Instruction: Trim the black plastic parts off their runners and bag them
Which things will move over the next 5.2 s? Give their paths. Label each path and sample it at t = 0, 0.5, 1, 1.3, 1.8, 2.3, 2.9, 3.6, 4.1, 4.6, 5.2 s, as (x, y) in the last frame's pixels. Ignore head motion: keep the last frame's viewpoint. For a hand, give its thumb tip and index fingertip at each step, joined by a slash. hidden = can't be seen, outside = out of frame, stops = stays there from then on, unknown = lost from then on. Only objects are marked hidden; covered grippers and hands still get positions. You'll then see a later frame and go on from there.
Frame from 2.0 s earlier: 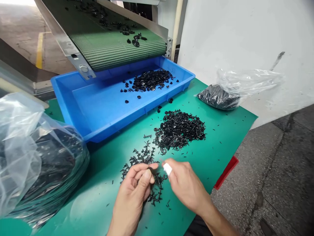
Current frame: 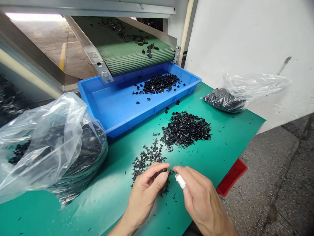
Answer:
slim trimming knife: (190, 183) (192, 184) (195, 183) (192, 184) (194, 186) (195, 187) (189, 161) (196, 156) (191, 163) (203, 175) (196, 174)
small black plastic part: hidden hidden hidden hidden hidden hidden hidden hidden hidden (180, 165) (166, 160)
left hand: (166, 174)/(169, 167) (167, 175)/(168, 172) (167, 176)/(169, 175) (165, 175)/(167, 176) (165, 174)/(170, 174) (168, 177)/(173, 173) (156, 161)/(159, 159) (156, 161)/(161, 160) (1, 148)/(26, 139) unknown
right hand: (189, 180)/(172, 171) (188, 184)/(171, 178) (179, 180)/(170, 172) (184, 183)/(169, 177) (191, 188)/(172, 177) (182, 183)/(170, 178) (181, 157)/(173, 159) (176, 150)/(173, 152) (176, 155)/(170, 157) (188, 167)/(182, 167) (189, 169)/(174, 159)

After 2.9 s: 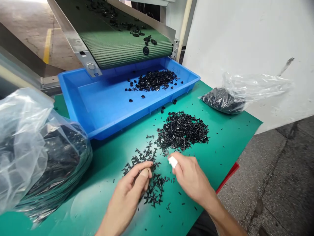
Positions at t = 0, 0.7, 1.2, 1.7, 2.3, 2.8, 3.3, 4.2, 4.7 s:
slim trimming knife: (185, 168) (193, 162) (187, 170) (201, 186) (194, 187) (188, 187) (201, 168) (182, 182) (199, 174)
small black plastic part: hidden hidden hidden (176, 174) (161, 170) (160, 170) hidden hidden hidden
right hand: (177, 163)/(169, 166) (172, 156)/(169, 157) (171, 161)/(165, 163) (185, 177)/(178, 177) (187, 181)/(169, 168) (172, 178)/(163, 175) (191, 159)/(183, 154) (166, 177)/(155, 162) (186, 165)/(175, 160)

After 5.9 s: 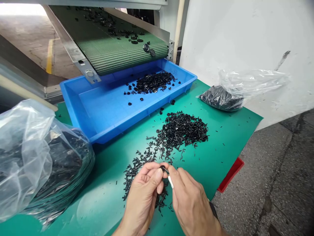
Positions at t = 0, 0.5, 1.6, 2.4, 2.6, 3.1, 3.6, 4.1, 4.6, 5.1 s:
slim trimming knife: (186, 186) (182, 180) (191, 181) (193, 187) (193, 194) (192, 188) (179, 177) (190, 165) (183, 163) (187, 177)
left hand: (163, 168)/(161, 167) (164, 170)/(162, 171) (161, 167)/(163, 168) (162, 171)/(164, 168) (162, 170)/(164, 168) (162, 170)/(162, 168) (161, 170)/(164, 166) (152, 157)/(156, 163) (153, 157)/(158, 162) (157, 162)/(161, 158)
right hand: (174, 178)/(166, 168) (176, 177)/(171, 188) (179, 174)/(165, 169) (180, 181)/(167, 169) (179, 186)/(167, 172) (176, 180)/(165, 169) (176, 175)/(169, 183) (177, 155)/(165, 147) (169, 156)/(160, 153) (177, 172)/(164, 162)

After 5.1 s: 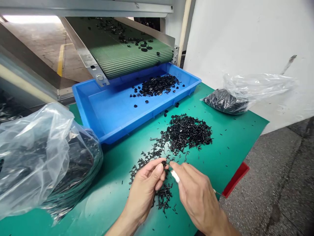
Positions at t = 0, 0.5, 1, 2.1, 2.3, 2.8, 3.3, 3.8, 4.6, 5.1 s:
slim trimming knife: (192, 179) (192, 182) (187, 165) (192, 178) (192, 177) (186, 180) (194, 157) (191, 177) (192, 183) (189, 187)
small black plastic part: (164, 163) (163, 166) (149, 158) hidden hidden hidden hidden hidden hidden hidden
left hand: (163, 163)/(166, 159) (163, 167)/(164, 163) (151, 157)/(153, 155) (162, 167)/(159, 161) (164, 169)/(162, 164) (165, 169)/(165, 167) (161, 159)/(165, 161) (164, 164)/(166, 159) (166, 166)/(166, 163) (168, 169)/(164, 171)
right hand: (182, 173)/(169, 163) (175, 174)/(167, 165) (179, 162)/(172, 166) (180, 173)/(166, 165) (177, 174)/(167, 175) (176, 174)/(171, 182) (179, 151)/(171, 149) (180, 173)/(165, 159) (182, 176)/(170, 171) (176, 177)/(169, 167)

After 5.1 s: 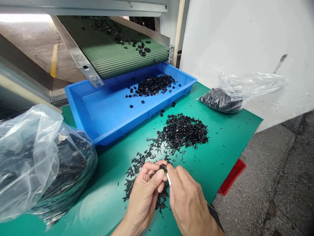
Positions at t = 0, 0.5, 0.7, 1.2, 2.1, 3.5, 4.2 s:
slim trimming knife: (185, 187) (184, 171) (198, 159) (178, 135) (189, 181) (190, 156) (192, 178)
small black plastic part: hidden hidden hidden hidden hidden (168, 148) (162, 163)
left hand: (164, 169)/(160, 171) (160, 163)/(158, 165) (158, 160)/(158, 158) (147, 155)/(150, 162) (153, 162)/(159, 163) (158, 161)/(161, 160) (160, 163)/(164, 160)
right hand: (172, 177)/(165, 167) (179, 167)/(175, 177) (181, 149)/(174, 151) (161, 133)/(160, 136) (174, 177)/(163, 179) (174, 151)/(168, 150) (178, 173)/(168, 173)

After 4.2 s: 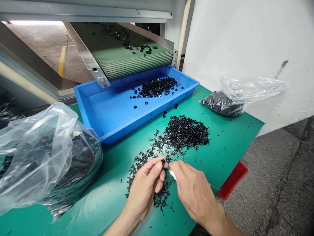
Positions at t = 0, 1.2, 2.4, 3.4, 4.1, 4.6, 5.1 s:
slim trimming knife: (192, 177) (182, 144) (191, 180) (181, 175) (188, 161) (196, 161) (198, 160)
left hand: (162, 161)/(165, 159) (150, 153)/(153, 162) (161, 162)/(165, 161) (161, 162)/(162, 162) (149, 162)/(156, 170) (5, 151)/(31, 138) (40, 176)/(53, 155)
right hand: (179, 172)/(170, 172) (166, 139)/(164, 143) (177, 174)/(167, 167) (171, 171)/(165, 178) (181, 161)/(172, 151) (197, 169)/(188, 156) (204, 167)/(191, 152)

